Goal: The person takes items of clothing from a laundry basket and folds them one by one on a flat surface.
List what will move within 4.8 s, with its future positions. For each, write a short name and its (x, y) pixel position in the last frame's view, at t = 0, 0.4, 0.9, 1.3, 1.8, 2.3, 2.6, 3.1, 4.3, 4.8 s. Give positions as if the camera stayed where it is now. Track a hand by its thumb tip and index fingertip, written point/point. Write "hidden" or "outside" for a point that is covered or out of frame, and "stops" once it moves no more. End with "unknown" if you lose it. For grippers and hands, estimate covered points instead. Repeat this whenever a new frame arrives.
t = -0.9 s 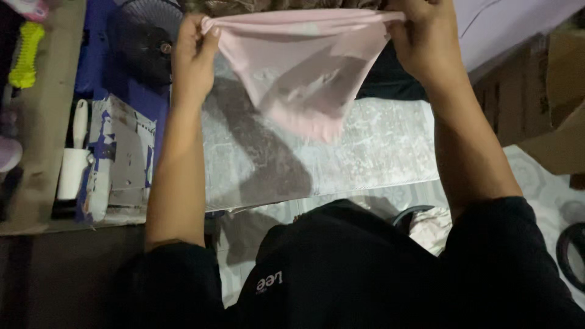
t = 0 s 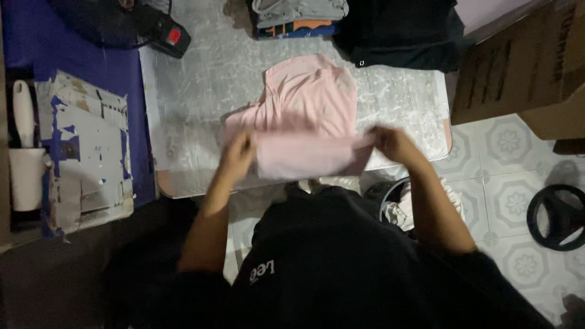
pink shirt: (302, 123) (311, 125) (325, 188) (303, 84) (301, 101) (298, 138) (293, 105) (310, 156) (294, 120) (296, 128)
left hand: (256, 143)/(256, 131) (249, 159)/(251, 145) (201, 143)/(204, 129) (219, 9)/(213, 1) (226, 145)/(223, 133) (251, 182)/(249, 177) (247, 130)/(265, 135) (246, 135)/(248, 123) (257, 167)/(253, 163) (266, 141)/(251, 142)
right hand: (369, 142)/(364, 135) (399, 167)/(386, 154) (464, 192)/(453, 191) outside (388, 140)/(380, 127) (379, 173)/(371, 166) (342, 149)/(339, 144) (397, 117)/(390, 114) (354, 164)/(352, 152) (332, 128)/(342, 125)

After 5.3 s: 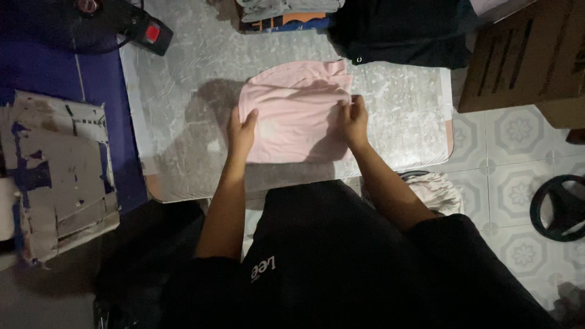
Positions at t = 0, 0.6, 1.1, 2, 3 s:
pink shirt: (296, 113) (301, 101) (297, 96) outside outside
left hand: (255, 111)/(246, 105) (267, 115)/(250, 107) (272, 127)/(246, 118) outside outside
right hand: (342, 102)/(343, 105) (344, 77)/(341, 80) (332, 122)/(341, 119) outside outside

